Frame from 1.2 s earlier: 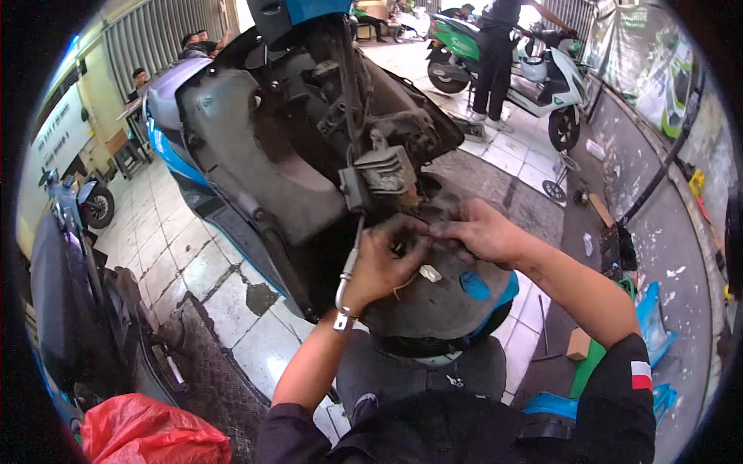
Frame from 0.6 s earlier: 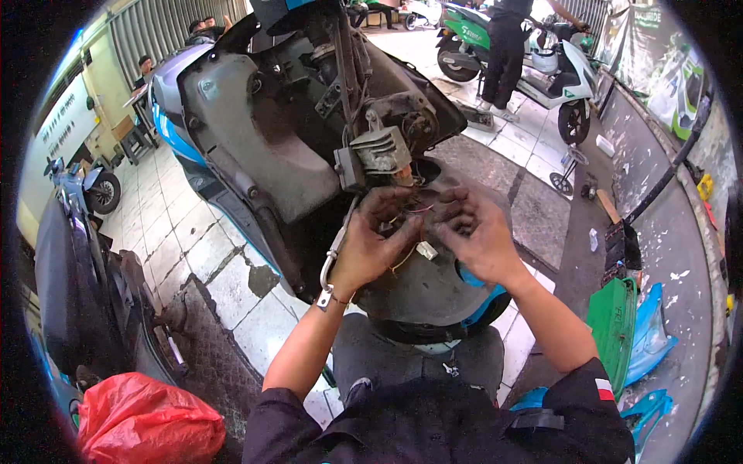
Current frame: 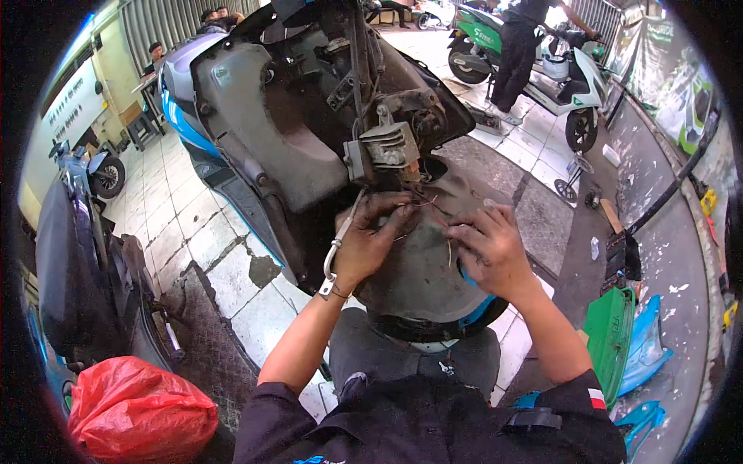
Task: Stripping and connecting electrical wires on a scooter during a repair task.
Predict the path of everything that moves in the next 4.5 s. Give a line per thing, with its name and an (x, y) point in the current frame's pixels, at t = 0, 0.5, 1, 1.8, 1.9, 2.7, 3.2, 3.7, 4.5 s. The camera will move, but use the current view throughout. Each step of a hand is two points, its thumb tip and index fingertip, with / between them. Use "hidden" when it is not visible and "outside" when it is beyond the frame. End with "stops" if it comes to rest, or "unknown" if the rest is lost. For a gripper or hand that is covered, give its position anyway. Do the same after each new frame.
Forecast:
wire harness with white connector: (443, 223) (453, 222) (459, 226) (433, 210) (434, 212) (463, 225) stops
black electrical tape roll: hidden hidden hidden (467, 415) (462, 412) (419, 335) hidden hidden hidden
black smartphone: hidden hidden hidden hidden hidden (528, 448) (533, 431) (537, 423) (545, 437)
left hand: (403, 208)/(404, 198) (413, 207)/(413, 198) (413, 208)/(413, 198) (386, 181)/(386, 168) (390, 187)/(393, 174) (437, 327)/(437, 306) (503, 415)/(519, 394) (511, 423)/(519, 419) (462, 423)/(481, 408)
right hand: (462, 247)/(450, 229) (471, 241)/(464, 228) (484, 233)/(491, 204) (461, 414)/(466, 411) (461, 409)/(468, 404) outside/(538, 448) (545, 459)/(528, 444) (557, 437)/(547, 417) (571, 440)/(573, 415)

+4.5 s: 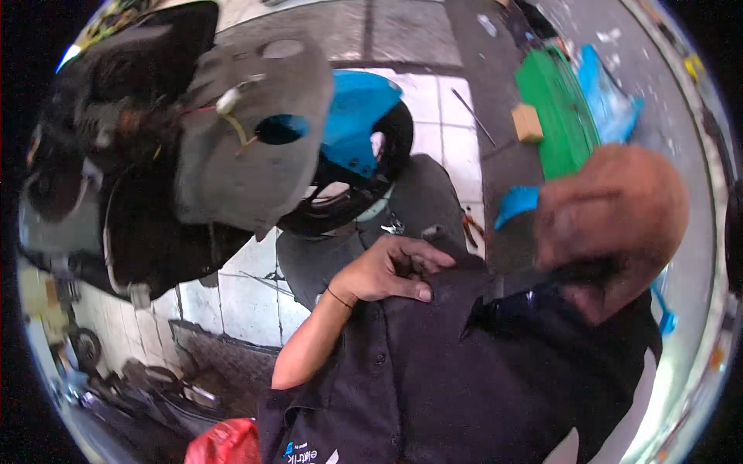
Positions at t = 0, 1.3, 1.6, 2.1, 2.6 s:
black smartphone: (528, 306) (570, 242) (590, 288) (520, 304) hidden
left hand: (432, 300)/(448, 266) (468, 293)/(480, 269) (497, 344)/(512, 305) (386, 215)/(368, 208) (347, 189)/(362, 191)
right hand: (574, 294)/(556, 260) (616, 242)/(621, 190) (627, 287)/(621, 271) (567, 311)/(520, 293) (500, 304)/(449, 265)

